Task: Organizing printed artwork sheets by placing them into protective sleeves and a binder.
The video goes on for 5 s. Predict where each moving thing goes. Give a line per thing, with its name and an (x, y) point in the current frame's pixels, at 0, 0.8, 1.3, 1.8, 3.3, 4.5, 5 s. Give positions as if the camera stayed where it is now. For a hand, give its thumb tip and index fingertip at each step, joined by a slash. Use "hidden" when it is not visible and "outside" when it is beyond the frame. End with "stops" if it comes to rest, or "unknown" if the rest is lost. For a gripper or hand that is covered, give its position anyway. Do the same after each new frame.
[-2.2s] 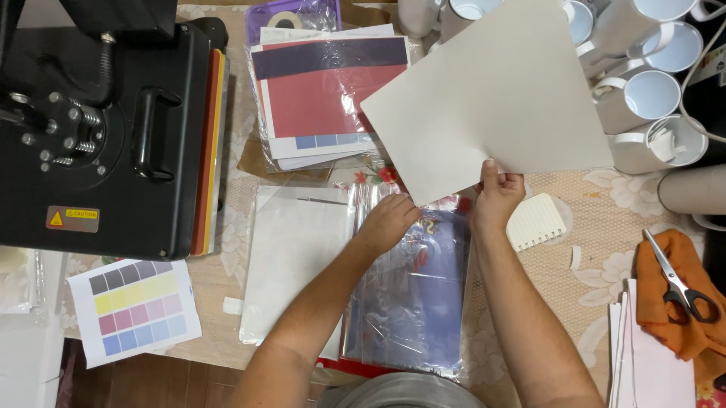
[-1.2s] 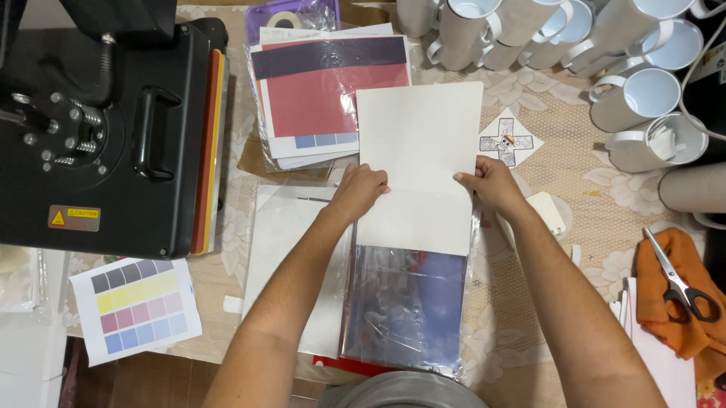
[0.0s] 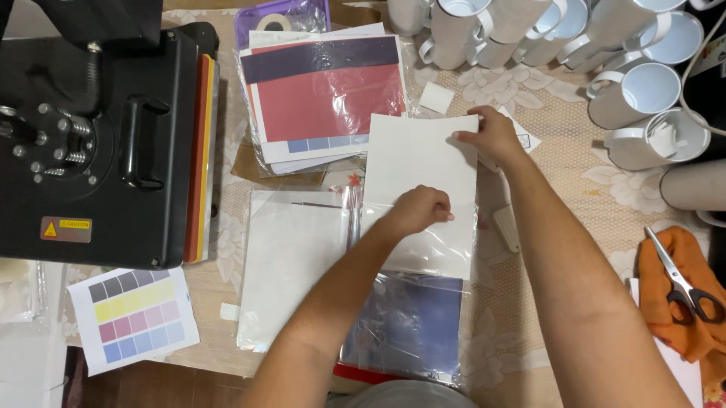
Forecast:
blank white sheet: (420, 190) (413, 248) (405, 276) (403, 281) (396, 295) stops
left hand: (449, 218)/(449, 213) (469, 203)/(469, 201) (460, 200)/(459, 197) (450, 201)/(447, 198) (631, 204)/(666, 186) outside outside
right hand: (452, 137)/(468, 114) (452, 173)/(433, 163) (454, 163)/(431, 195) (452, 276)/(454, 257) (465, 270)/(467, 249) (515, 277)/(519, 260) outside

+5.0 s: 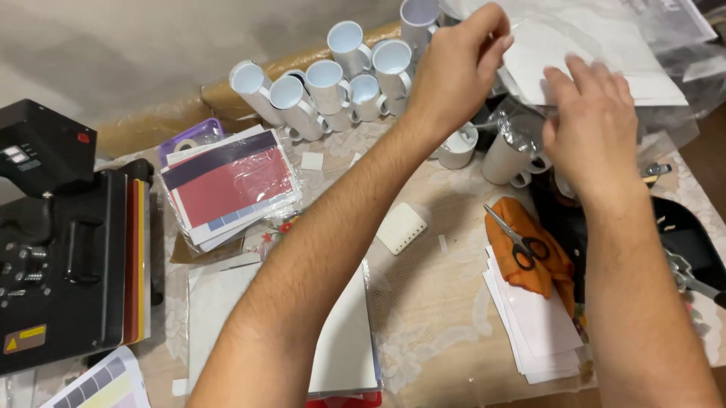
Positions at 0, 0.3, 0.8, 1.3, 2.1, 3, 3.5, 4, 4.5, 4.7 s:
clear plastic bag: (579, 57) (610, 6) (385, 176) (356, 284) (353, 290) (352, 292) (302, 299) (280, 301) (278, 312) (278, 312)
stack of printed artwork sheets: (584, 57) (603, 13) (371, 191) (346, 284) (343, 286) (338, 289) (413, 290) (488, 261) (419, 249) (413, 252)
long folded zombie print: hidden hidden (371, 198) (345, 286) (344, 286) (341, 289) (410, 288) (487, 261) (416, 252) (408, 255)
small orange card: hidden hidden (224, 205) (265, 292) (266, 293) (262, 292) (294, 297) (232, 283) stops
right hand: (559, 114)/(553, 65) (622, 49)/(586, 32) (486, 163)/(497, 134) (443, 277)/(422, 266) (404, 289)/(408, 282) (381, 302)/(391, 289) (478, 290)/(480, 279) (573, 284)/(571, 305) (462, 303)/(469, 311) (436, 332)/(434, 366)

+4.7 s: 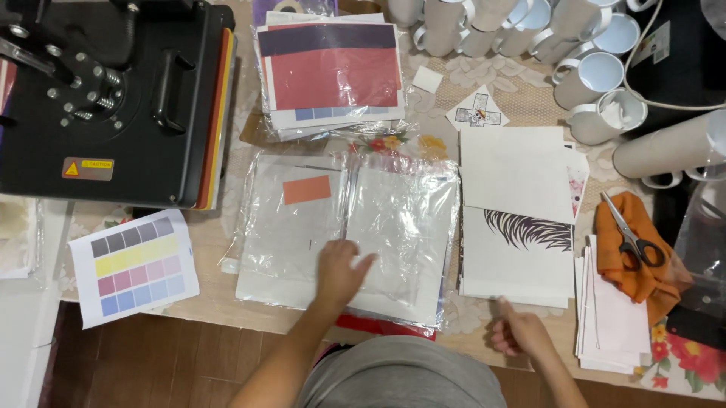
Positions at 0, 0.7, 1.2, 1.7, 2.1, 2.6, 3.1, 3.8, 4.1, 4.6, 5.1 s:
clear plastic bag: (346, 232) (347, 230) (353, 234) (359, 241) (362, 242) (339, 248) (338, 256) (152, 194) (281, 106) (371, 127) (358, 206)
small orange card: (306, 189) (306, 189) (306, 189) (333, 209) (399, 235) (441, 149) (404, 152) stops
left hand: (374, 256)/(356, 260) (423, 260)/(405, 251) (407, 265)/(405, 264) (351, 251)/(338, 231) (285, 237)/(271, 233) (252, 261)/(229, 222) (237, 289)/(255, 258) outside outside/(113, 119) (243, 157)/(220, 115) (232, 180)/(237, 181)
right hand: (503, 298)/(489, 327) (428, 245)/(438, 230) (408, 247)/(403, 236) (347, 226)/(348, 201) (411, 250)/(414, 232) (445, 170)/(482, 148) (415, 275)/(454, 255) (355, 146)/(351, 142) (465, 111)/(460, 118) (542, 150)/(565, 111) (508, 191)/(515, 191)

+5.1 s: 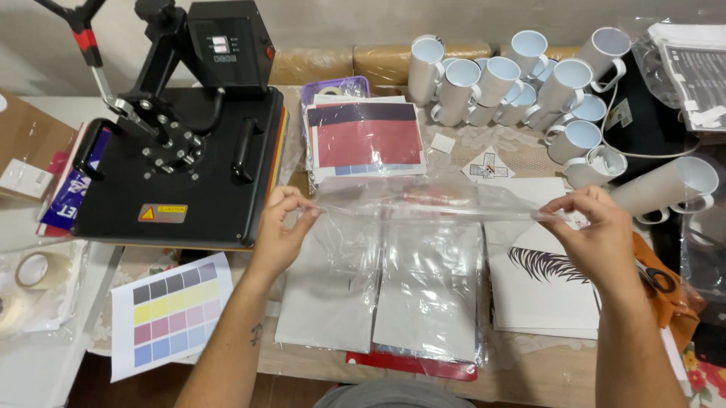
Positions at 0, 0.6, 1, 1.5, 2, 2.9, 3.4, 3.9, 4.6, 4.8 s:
blank white sheet: (427, 289) (427, 289) (427, 289) (427, 289) (427, 289) (427, 289) (397, 284) (367, 281) (306, 283) (302, 277)
red binder with clear sleeves: (378, 281) (378, 281) (378, 281) (378, 281) (378, 281) (378, 281) (349, 283) (348, 281) (352, 287) (347, 283)
clear plastic bag: (420, 227) (370, 288) (55, 384) outside hidden hidden hidden hidden hidden hidden
left hand: (313, 208)/(315, 210) (275, 326)/(276, 290) outside outside (31, 406)/outside (406, 370)/(418, 328) (412, 320)/(413, 313) (367, 286)/(367, 288) (264, 268)/(263, 265) (306, 277)/(302, 259)
right hand: (540, 213)/(546, 213) (429, 184)/(434, 186) (227, 254)/(229, 239) (182, 308)/(184, 297) (275, 340)/(276, 325) (440, 309)/(448, 308) (440, 300)/(441, 300) (378, 304)/(384, 290) (384, 309)/(409, 277) (395, 297)/(403, 285)

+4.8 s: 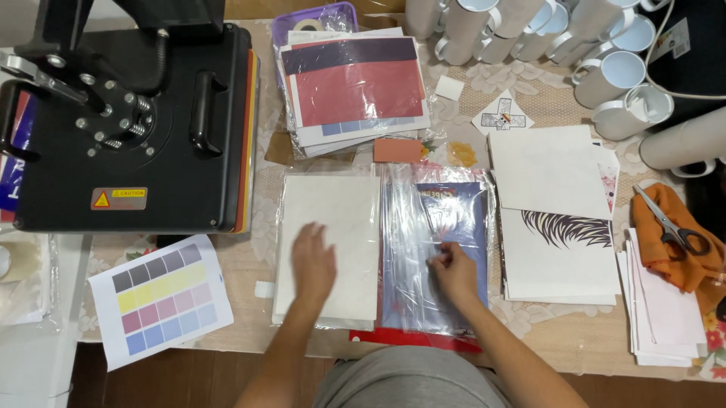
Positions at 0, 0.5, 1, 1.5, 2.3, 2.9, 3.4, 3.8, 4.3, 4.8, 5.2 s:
long folded zombie print: (554, 216) (554, 216) (554, 216) (554, 216) (552, 207) (563, 186) (568, 281) (448, 191) (418, 263) (392, 271) (451, 257)
left hand: (333, 248)/(327, 229) (408, 291)/(403, 253) (462, 302)/(470, 261) (494, 315)/(491, 285) (511, 243)/(497, 216) (484, 201)/(472, 194) (487, 248)/(493, 241) (411, 245)/(408, 229) (333, 238)/(331, 224) (290, 332)/(288, 319) (263, 292)/(267, 289)
right hand: (430, 263)/(437, 249) (496, 267)/(498, 266) (487, 271)/(495, 264) (412, 234)/(417, 201) (568, 191)/(604, 172) (591, 209)/(593, 197) (601, 282)/(606, 272) (595, 262)/(579, 252) (448, 302)/(462, 239) (485, 256)/(485, 234) (643, 213)/(640, 219)

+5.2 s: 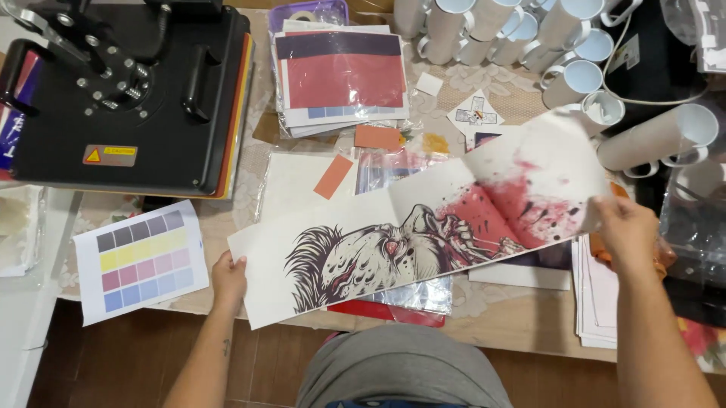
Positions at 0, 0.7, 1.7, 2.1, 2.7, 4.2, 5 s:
long folded zombie print: (420, 232) (416, 236) (406, 237) (408, 234) (418, 237) (404, 236) (391, 243)
left hand: (242, 259)/(247, 257) (389, 233)/(396, 206) (482, 267)/(489, 231) (480, 267)/(488, 230) (383, 230)/(367, 211) (336, 249)/(335, 253) (318, 252)/(313, 246)
right hand: (593, 201)/(592, 207) (566, 265)/(573, 261) (516, 213)/(542, 193) (554, 220)/(582, 198) (571, 276)/(596, 267) (335, 289)/(328, 279) (457, 240)/(471, 231)

